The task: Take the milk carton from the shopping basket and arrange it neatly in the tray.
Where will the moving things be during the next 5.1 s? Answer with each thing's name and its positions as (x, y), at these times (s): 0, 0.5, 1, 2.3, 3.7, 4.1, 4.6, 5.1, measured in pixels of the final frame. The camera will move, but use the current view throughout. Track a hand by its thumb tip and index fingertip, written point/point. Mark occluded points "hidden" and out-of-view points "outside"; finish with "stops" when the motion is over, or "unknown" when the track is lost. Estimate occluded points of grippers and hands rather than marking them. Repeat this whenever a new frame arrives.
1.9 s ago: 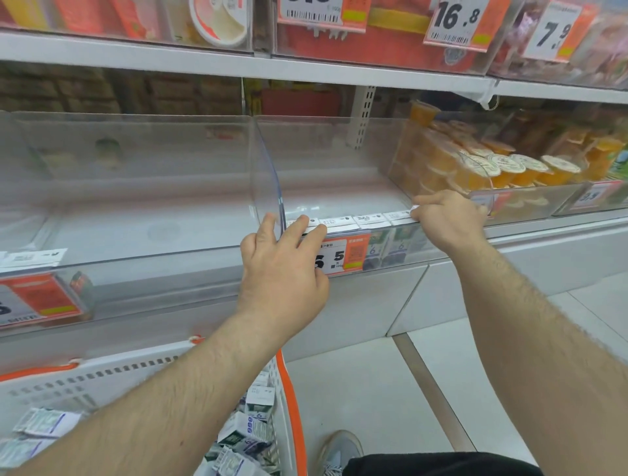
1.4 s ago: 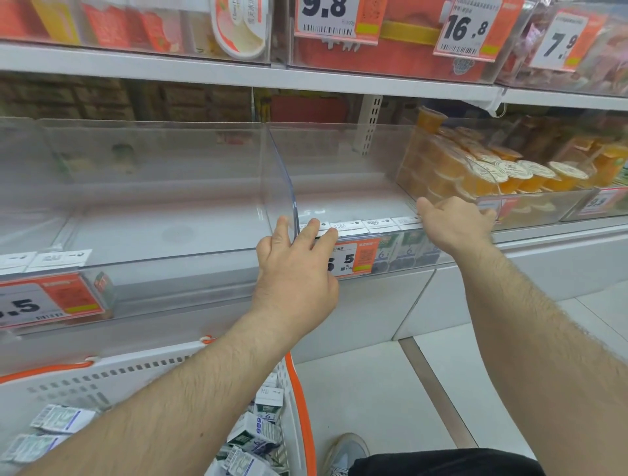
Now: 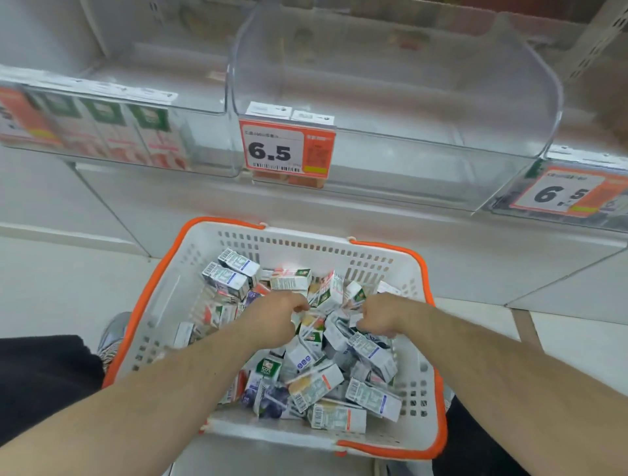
purple grape drink carton: (371, 353) (357, 344) (367, 325) (482, 198) outside outside outside outside
purple grape drink carton: (303, 355) (305, 355) (304, 330) (405, 270) hidden hidden hidden (577, 216)
left hand: (286, 318)/(309, 302) (286, 359)/(314, 347) (301, 316)/(300, 306) (450, 227)/(450, 202) (548, 207)/(574, 154) (548, 207)/(575, 153) (547, 206)/(575, 151) (568, 194)/(599, 121)
right hand: (362, 320)/(374, 322) (368, 364)/(365, 340) (364, 331)/(362, 321) (472, 190)/(490, 148) outside outside outside outside

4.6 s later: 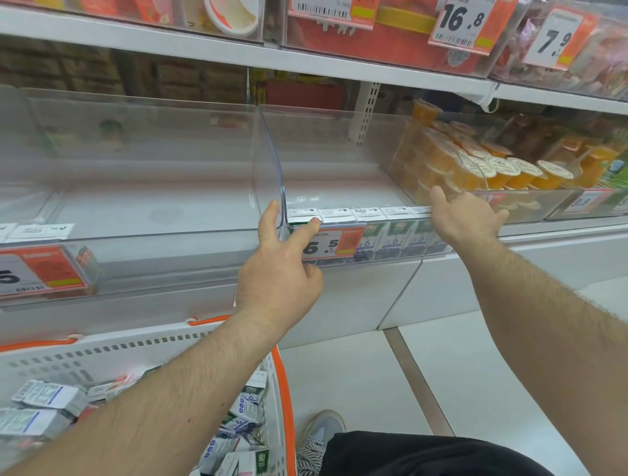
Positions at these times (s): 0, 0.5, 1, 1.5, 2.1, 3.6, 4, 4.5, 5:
purple grape drink carton: hidden (300, 277) (264, 325) (274, 238) (322, 168) (303, 202) stops
left hand: (308, 262)/(314, 214) (301, 256)/(302, 196) (244, 236)/(267, 250) (272, 278)/(263, 237) (303, 231)/(271, 183) (308, 224)/(276, 195) (305, 223)/(277, 200) (307, 224)/(276, 199) (258, 240)/(247, 205)
right hand: (443, 185)/(448, 221) (425, 180)/(441, 211) (249, 277)/(264, 249) (278, 241)/(282, 208) (325, 142)/(342, 149) (314, 163)/(333, 214) (356, 172)/(372, 202) (392, 177)/(412, 192) (356, 188)/(376, 207)

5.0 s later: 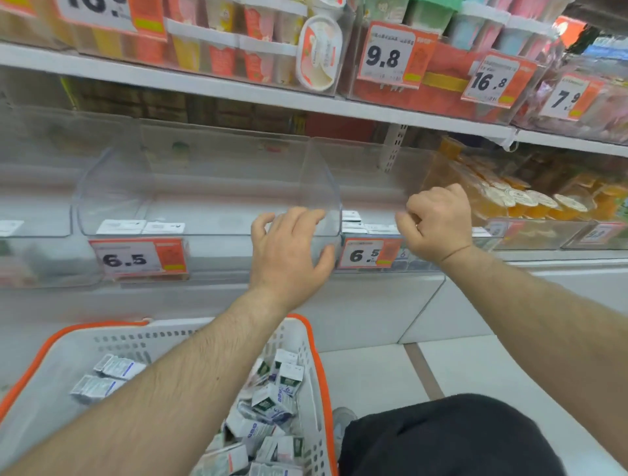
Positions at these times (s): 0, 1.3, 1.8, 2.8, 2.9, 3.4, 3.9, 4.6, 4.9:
purple grape drink carton: hidden (273, 433) (268, 419) (281, 292) (284, 280) (306, 230) (401, 181) (367, 220) (370, 220)
orange and white drink carton: hidden (215, 465) (218, 454) (201, 332) (208, 336) hidden hidden hidden (347, 277)
left hand: (327, 244)/(318, 216) (201, 427)/(206, 430) (206, 475)/(213, 452) (206, 295)/(215, 313) (220, 292)/(231, 298) (304, 246)/(293, 240) (350, 254)/(348, 208) (345, 252)/(350, 211) (346, 250)/(352, 208)
right hand: (403, 208)/(419, 224) (279, 437)/(266, 429) (271, 425)/(262, 414) (279, 298)/(273, 266) (279, 292)/(274, 257) (296, 223)/(299, 197) (407, 163)/(414, 155) (359, 211)/(359, 224) (362, 203)/(360, 216)

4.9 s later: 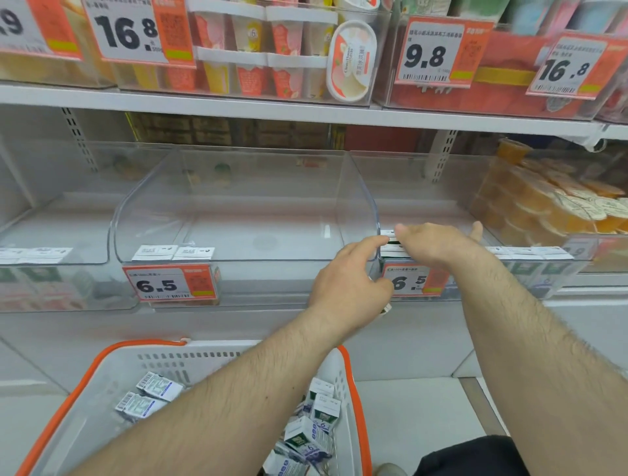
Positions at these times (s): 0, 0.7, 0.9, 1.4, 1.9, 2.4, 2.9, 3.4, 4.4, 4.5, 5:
orange and white drink carton: (385, 309) (200, 315) (184, 230) (240, 213) (228, 266) (232, 275) stops
pink peach drink carton: hidden hidden (260, 401) (260, 401) (260, 401) (260, 401) (260, 401) (257, 402) (185, 361) (167, 346) (83, 293)
purple grape drink carton: hidden hidden (183, 437) (183, 437) (183, 437) (183, 437) (183, 437) (183, 437) (106, 367) (79, 348) (34, 309)
left hand: (383, 278)/(390, 229) (189, 243)/(211, 256) (136, 229)/(144, 233) (139, 277)/(135, 235) (142, 263)/(140, 253) (139, 262)/(140, 249) (150, 386)/(173, 362) (167, 463)/(153, 472) (86, 350)/(130, 330) (74, 288)/(113, 306) (63, 329)/(85, 274)
right hand: (403, 222)/(401, 235) (197, 293)/(202, 282) (208, 231)/(214, 217) (262, 219)/(248, 206) (253, 259)/(229, 265) (241, 252)/(236, 266) (176, 372)/(179, 377) (259, 409)/(262, 405) (178, 368)/(197, 361) (152, 362)/(168, 348) (99, 313)/(44, 285)

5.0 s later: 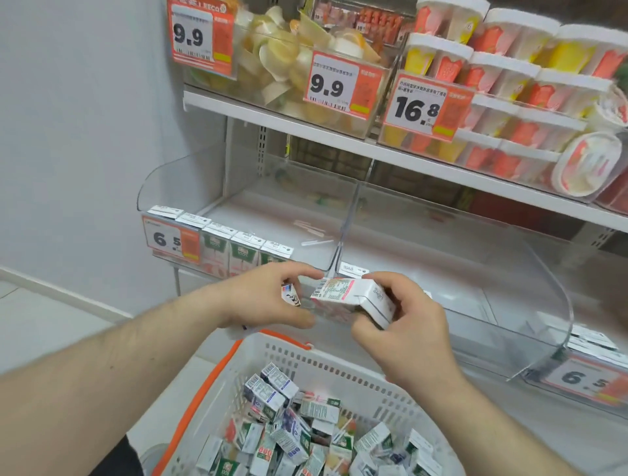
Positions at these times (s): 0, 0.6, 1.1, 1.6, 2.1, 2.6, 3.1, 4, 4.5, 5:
pink peach drink carton: (353, 299) (314, 220) (306, 262) (302, 277) stops
purple grape drink carton: (290, 293) (275, 250) (270, 248) (265, 245) (260, 242) (278, 268) (399, 301) outside (613, 339) hidden
left hand: (319, 319)/(333, 280) (300, 258)/(291, 210) (277, 253)/(280, 240) (280, 253)/(278, 242) (278, 242)/(276, 237) (275, 227)/(281, 237) (371, 275)/(401, 302) (587, 339)/(565, 288) (577, 333)/(576, 292) (581, 340)/(581, 290)
right hand: (358, 318)/(354, 289) (307, 216)/(315, 204) (292, 239)/(301, 246) (292, 249)/(297, 264) (256, 224)/(282, 266) (303, 285)/(295, 250) (397, 294)/(397, 269) outside outside/(612, 337) (601, 321)/(596, 332)

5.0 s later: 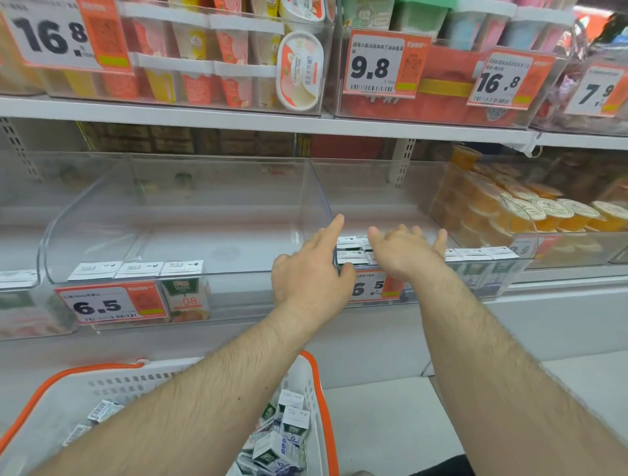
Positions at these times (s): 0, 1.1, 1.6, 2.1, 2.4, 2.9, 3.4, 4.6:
orange and white drink carton: hidden hidden hidden outside (191, 448) (113, 378) (70, 443) (326, 304)
purple grape drink carton: hidden hidden hidden (234, 465) (239, 440) (204, 399) (153, 362) (389, 243)
left hand: (346, 254)/(336, 206) (156, 443)/(168, 403) outside outside/(217, 448) (191, 438)/(190, 440) (87, 343)/(118, 362) (107, 392)/(125, 366) (352, 289)/(347, 257)
right hand: (378, 227)/(390, 238) (199, 389)/(201, 411) outside/(221, 458) outside/(225, 442) (240, 431)/(245, 389) (200, 391)/(186, 339) (153, 352)/(149, 300) (402, 216)/(388, 231)

